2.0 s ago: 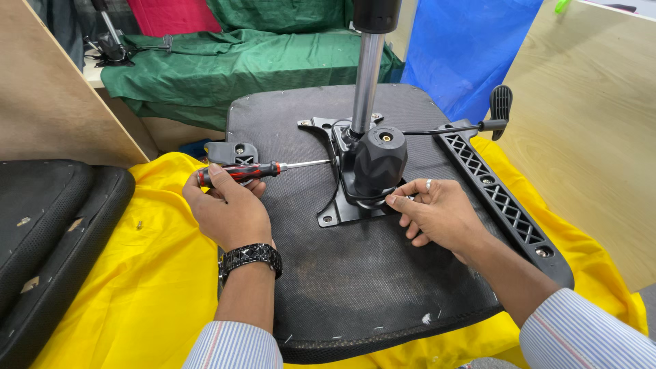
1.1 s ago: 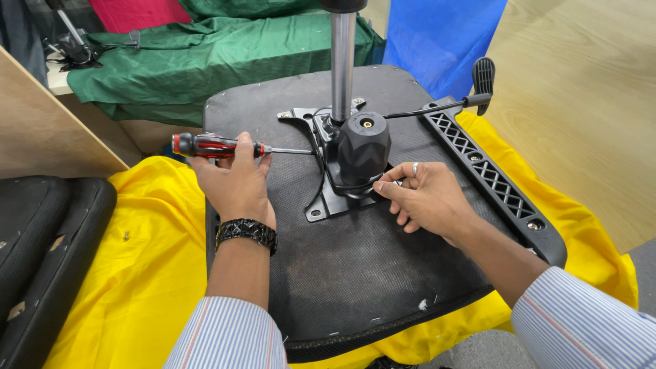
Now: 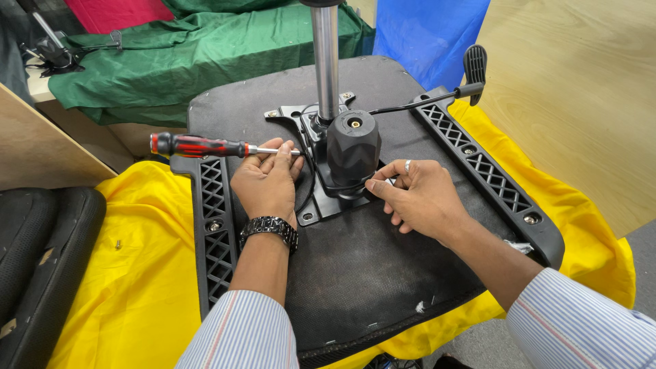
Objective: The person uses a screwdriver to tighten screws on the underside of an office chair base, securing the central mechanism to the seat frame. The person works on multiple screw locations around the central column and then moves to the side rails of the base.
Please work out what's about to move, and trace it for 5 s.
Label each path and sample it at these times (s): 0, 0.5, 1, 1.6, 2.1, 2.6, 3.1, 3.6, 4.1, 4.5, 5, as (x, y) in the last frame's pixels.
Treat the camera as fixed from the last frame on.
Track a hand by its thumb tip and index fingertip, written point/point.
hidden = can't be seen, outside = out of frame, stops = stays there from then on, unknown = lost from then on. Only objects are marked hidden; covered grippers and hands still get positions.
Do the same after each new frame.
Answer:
left hand: (285, 147)/(283, 142) (292, 152)/(284, 138) (294, 148)/(290, 145) (295, 150)/(292, 139) (294, 144)/(294, 147) (296, 143)/(293, 149) (297, 142)/(294, 148) (299, 143)/(296, 148) (301, 141)/(298, 147) (290, 143)/(287, 149) (295, 144)/(292, 152)
right hand: (371, 185)/(374, 188) (371, 184)/(375, 187) (370, 184)/(374, 187) (370, 183)/(375, 185) (370, 182)/(374, 187) (372, 184)/(376, 187) (375, 186)/(375, 187) (374, 185)/(377, 187) (380, 183)/(379, 186) (367, 184)/(370, 180) (299, 182)/(295, 175)

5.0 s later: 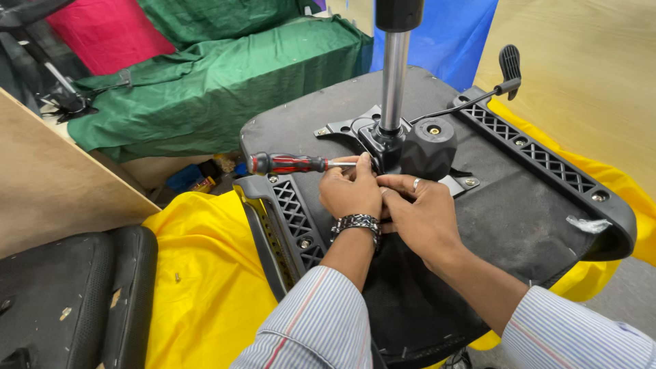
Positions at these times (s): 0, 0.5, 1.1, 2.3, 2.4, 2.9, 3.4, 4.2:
left hand: (365, 156)/(361, 163) (344, 151)/(368, 164) (346, 157)/(360, 164) (318, 149)/(303, 144) (300, 145)/(297, 143) (306, 150)/(291, 158) (302, 156)/(292, 168) (298, 166)/(290, 173)
right hand: (383, 190)/(374, 184) (374, 189)/(379, 164) (362, 184)/(357, 156) (370, 184)/(358, 155) (372, 181)/(358, 154) (352, 178)/(358, 168) (354, 167)/(339, 172) (361, 163)/(344, 168)

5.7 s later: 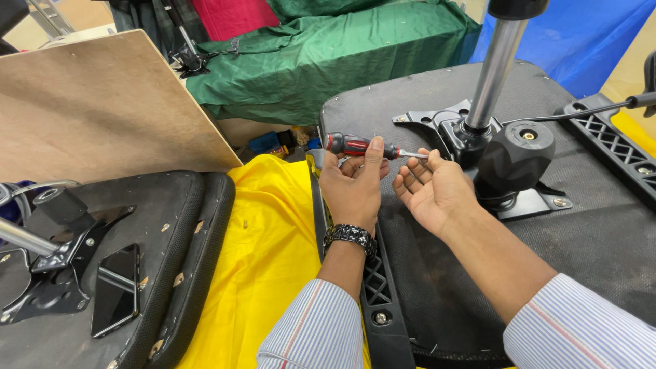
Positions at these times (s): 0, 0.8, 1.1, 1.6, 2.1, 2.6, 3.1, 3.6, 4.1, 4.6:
left hand: (377, 141)/(361, 147) (376, 143)/(370, 141) (381, 144)/(370, 144) (374, 144)/(370, 139) (378, 143)/(372, 147) stops

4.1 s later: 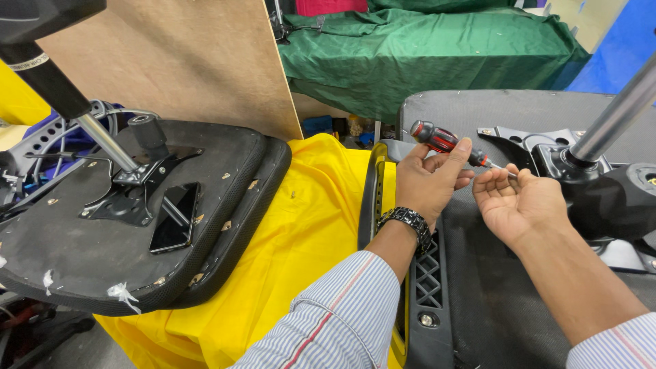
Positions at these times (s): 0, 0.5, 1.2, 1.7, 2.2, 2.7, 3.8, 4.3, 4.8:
red and black screwdriver: (463, 151) (464, 150) (464, 145) (471, 140) (478, 138) (478, 131) (475, 138) stops
left hand: (466, 143)/(459, 150) (468, 141)/(458, 150) (458, 123)/(430, 139) (475, 117)/(445, 122) (474, 115)/(435, 136) (476, 114)/(452, 126) (465, 128)/(465, 127) (457, 120)/(448, 130) (457, 119)/(440, 136)
right hand: (523, 170)/(511, 168) (522, 172)/(513, 169) (523, 175)/(511, 169) (525, 171)/(515, 167) (526, 170)/(514, 167) (524, 166)/(505, 167) (526, 166)/(509, 160) (527, 166)/(510, 162) (506, 179)/(514, 162)

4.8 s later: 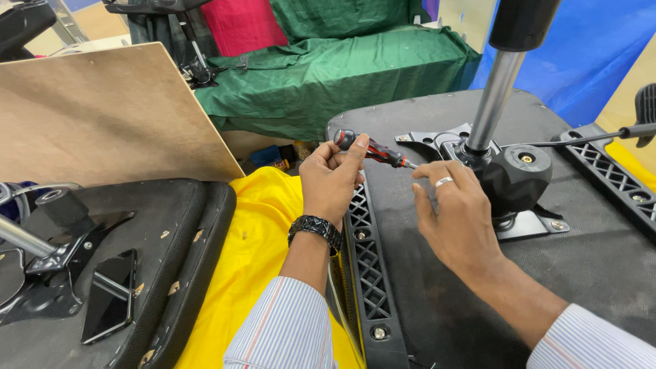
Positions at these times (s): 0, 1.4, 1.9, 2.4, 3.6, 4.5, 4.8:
red and black screwdriver: (382, 153) (382, 149) (383, 148) (386, 147) (387, 142) (392, 141) (395, 140)
left hand: (364, 140)/(355, 157) (369, 131)/(355, 140) (371, 130)/(363, 139) (375, 127)/(364, 135) (378, 129)/(363, 130) (384, 130)/(378, 130) (387, 135)/(386, 126)
right hand: (415, 185)/(417, 170) (414, 171)/(417, 163) (414, 172)/(418, 163) (418, 172)/(420, 162) stops

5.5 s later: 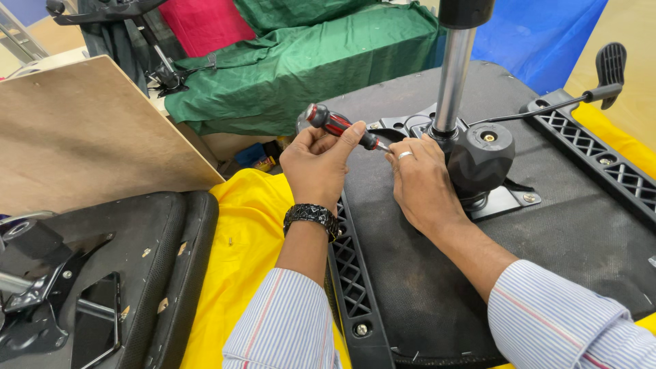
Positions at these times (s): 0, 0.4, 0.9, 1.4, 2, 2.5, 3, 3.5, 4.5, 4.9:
red and black screwdriver: (357, 133) (357, 133) (358, 135) (359, 131) (361, 130) (357, 134) (356, 135) (354, 130) (564, 136) (604, 187)
left hand: (358, 127)/(344, 131) (372, 135)/(358, 131) (364, 125)/(355, 136) (371, 126)/(355, 134) (377, 130)/(362, 136) (376, 135)/(358, 140) (389, 144)/(382, 132) (383, 134)/(373, 128) (484, 187)/(479, 166) (560, 220)/(546, 209)
right hand: (388, 157)/(391, 150) (389, 157)/(391, 149) (388, 157)/(392, 153) (389, 157)/(392, 152) (392, 157)/(392, 152) (388, 157)/(391, 146) (396, 161)/(392, 156) (399, 164)/(409, 119) (599, 114)/(597, 115) (639, 164)/outside

